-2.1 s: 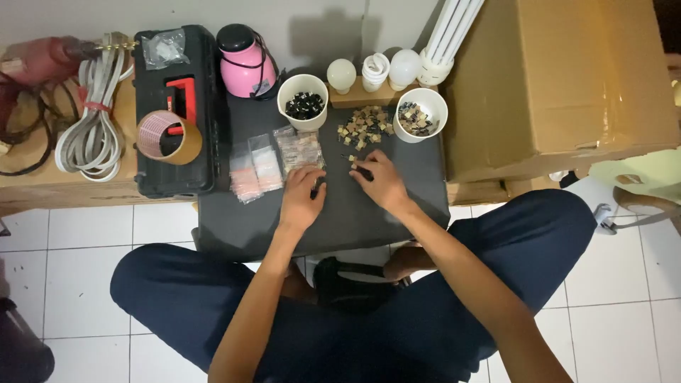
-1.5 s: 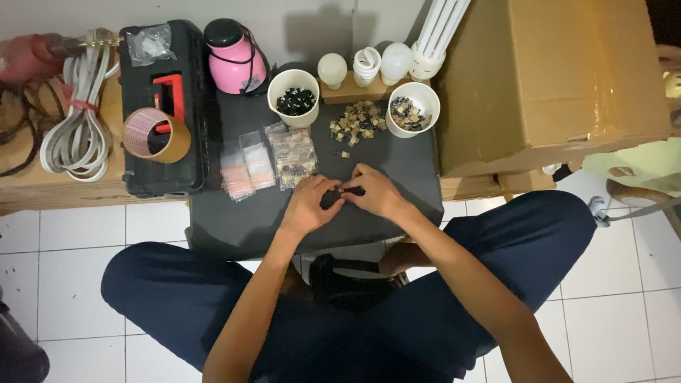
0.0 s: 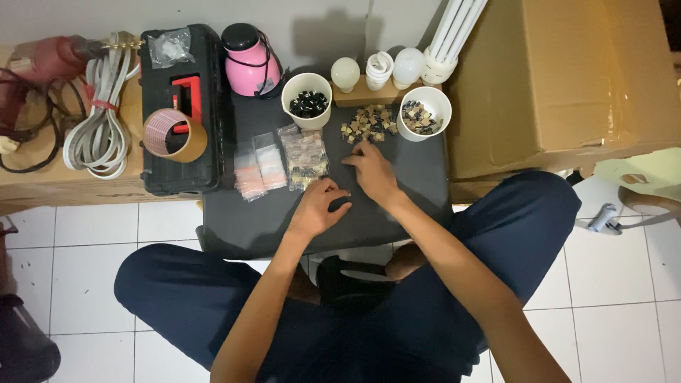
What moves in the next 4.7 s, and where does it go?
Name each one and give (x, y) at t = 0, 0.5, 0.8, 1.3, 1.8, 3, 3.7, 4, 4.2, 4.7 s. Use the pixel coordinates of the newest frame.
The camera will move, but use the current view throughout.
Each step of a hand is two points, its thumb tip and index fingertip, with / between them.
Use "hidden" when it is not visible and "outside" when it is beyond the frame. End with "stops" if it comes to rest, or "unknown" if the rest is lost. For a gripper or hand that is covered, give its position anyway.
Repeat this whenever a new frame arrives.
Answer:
small tan electronic component: hidden (352, 159) (353, 165) (356, 192) (355, 193) (353, 195) stops
right hand: (356, 161)/(346, 164) (348, 158)/(353, 156) (352, 167)/(352, 165) (361, 192)/(359, 191) (361, 191)/(355, 190) (356, 193)/(354, 192) stops

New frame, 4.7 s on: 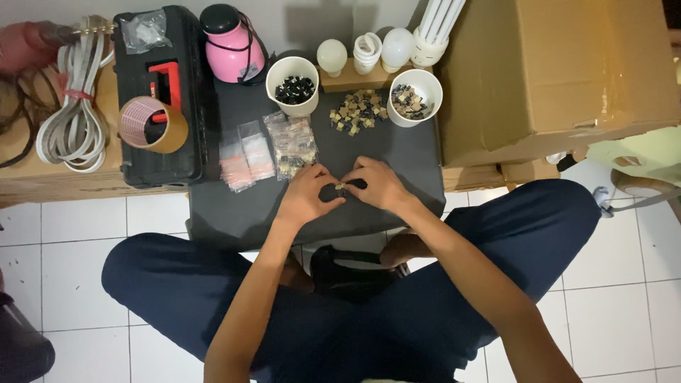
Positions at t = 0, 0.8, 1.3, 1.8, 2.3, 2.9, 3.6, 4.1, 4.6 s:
small tan electronic component: hidden hidden hidden (354, 128) (361, 140) (352, 143) (353, 177) (349, 187) (348, 187)
right hand: (346, 185)/(343, 182) (345, 186)/(343, 185) (359, 152)/(357, 137) (350, 133)/(357, 119) (352, 141)/(360, 143) (359, 142)/(351, 141) (353, 176)/(352, 177) (352, 189)/(352, 187) (349, 189)/(349, 188)

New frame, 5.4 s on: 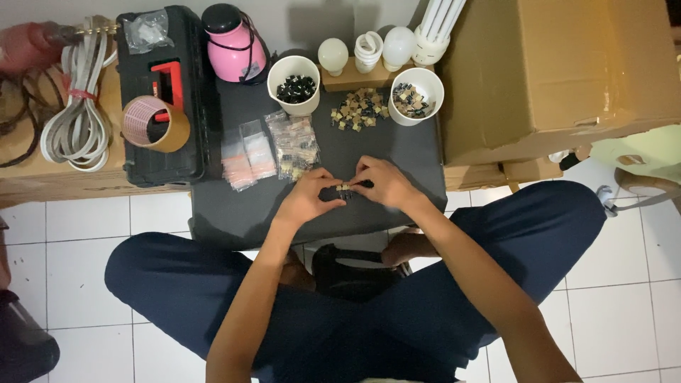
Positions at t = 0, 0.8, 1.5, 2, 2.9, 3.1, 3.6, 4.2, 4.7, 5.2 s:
small tan electronic component: hidden hidden (368, 133) (365, 139) (383, 141) (381, 144) (364, 176) (355, 185) stops
left hand: (344, 202)/(341, 182) (345, 204)/(339, 177) (342, 205)/(334, 174) (342, 204)/(335, 173) (343, 204)/(334, 172) (343, 204)/(334, 172) (351, 202)/(338, 169) (350, 202)/(342, 172) stops
right hand: (350, 187)/(351, 185) (363, 153)/(360, 145) (364, 138)/(365, 131) (367, 142)/(370, 145) (389, 144)/(385, 136) (387, 145)/(381, 141) (363, 177)/(362, 175) (357, 187)/(357, 187) stops

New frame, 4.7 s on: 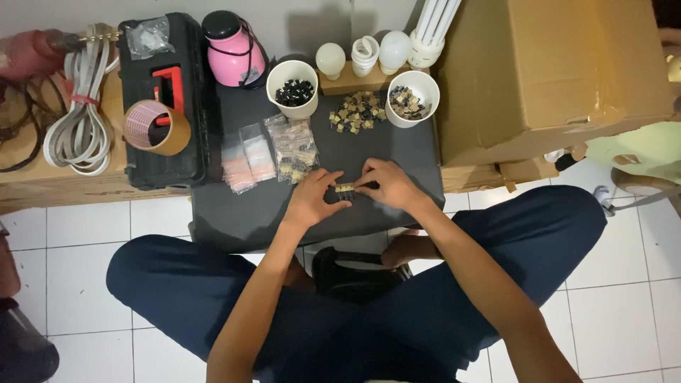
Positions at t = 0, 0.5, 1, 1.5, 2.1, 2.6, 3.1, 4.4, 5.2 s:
small tan electronic component: hidden hidden hidden hidden (355, 128) (353, 137) (351, 140) (357, 165) (360, 183)
right hand: (355, 188)/(354, 188) (356, 189)/(353, 186) (357, 180)/(351, 166) (354, 174)/(349, 161) (355, 152)/(356, 128) (354, 151)/(352, 139) (356, 145)/(355, 141) (354, 166)/(357, 164) (363, 182)/(362, 182)

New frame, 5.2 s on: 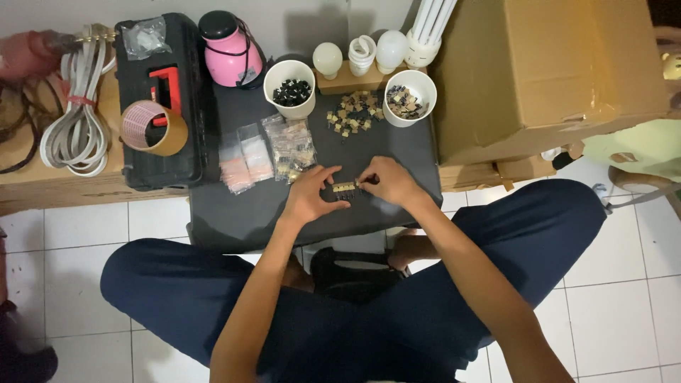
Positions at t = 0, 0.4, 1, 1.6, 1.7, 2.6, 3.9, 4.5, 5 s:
small tan electronic component: hidden hidden hidden hidden hidden (341, 130) (333, 174) (333, 178) (333, 179)
left hand: (347, 205)/(339, 169) (347, 206)/(339, 170) (348, 205)/(339, 169) (347, 205)/(338, 169) (347, 205)/(338, 170) (344, 206)/(337, 171) (341, 205)/(328, 160) stops
right hand: (361, 182)/(360, 182) (361, 186)/(358, 183) (360, 183)/(357, 181) (358, 154)/(350, 150) (356, 148)/(345, 142) (345, 140)/(339, 129) (333, 169)/(332, 161) (328, 170)/(332, 163) (348, 136)/(352, 123)

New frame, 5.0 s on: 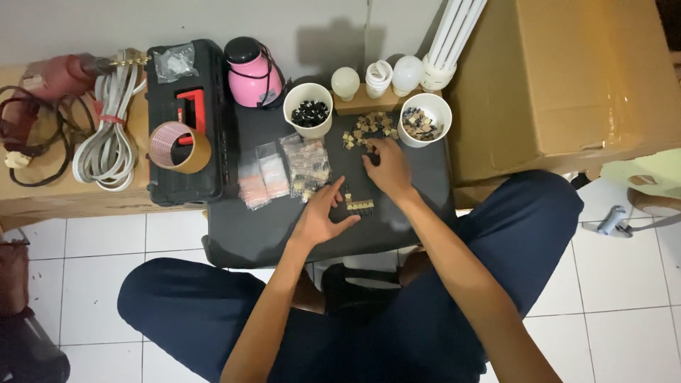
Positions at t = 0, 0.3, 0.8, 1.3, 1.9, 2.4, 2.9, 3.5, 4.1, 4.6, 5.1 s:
small tan electronic component: hidden hidden hidden (380, 140) (357, 176) (355, 191) (354, 195) stops
left hand: (357, 217)/(343, 178) (355, 212)/(342, 178) (354, 206)/(342, 178) (353, 206)/(342, 180) (344, 202)/(344, 180) stops
right hand: (364, 155)/(368, 143) (365, 149)/(373, 134) (370, 146)/(386, 127) (368, 149)/(378, 136) (354, 176)/(353, 166) (354, 187)/(354, 177) (354, 189)/(351, 177) (352, 190)/(351, 180) (353, 190)/(351, 182) (355, 182)/(353, 176) (376, 145)/(377, 139)

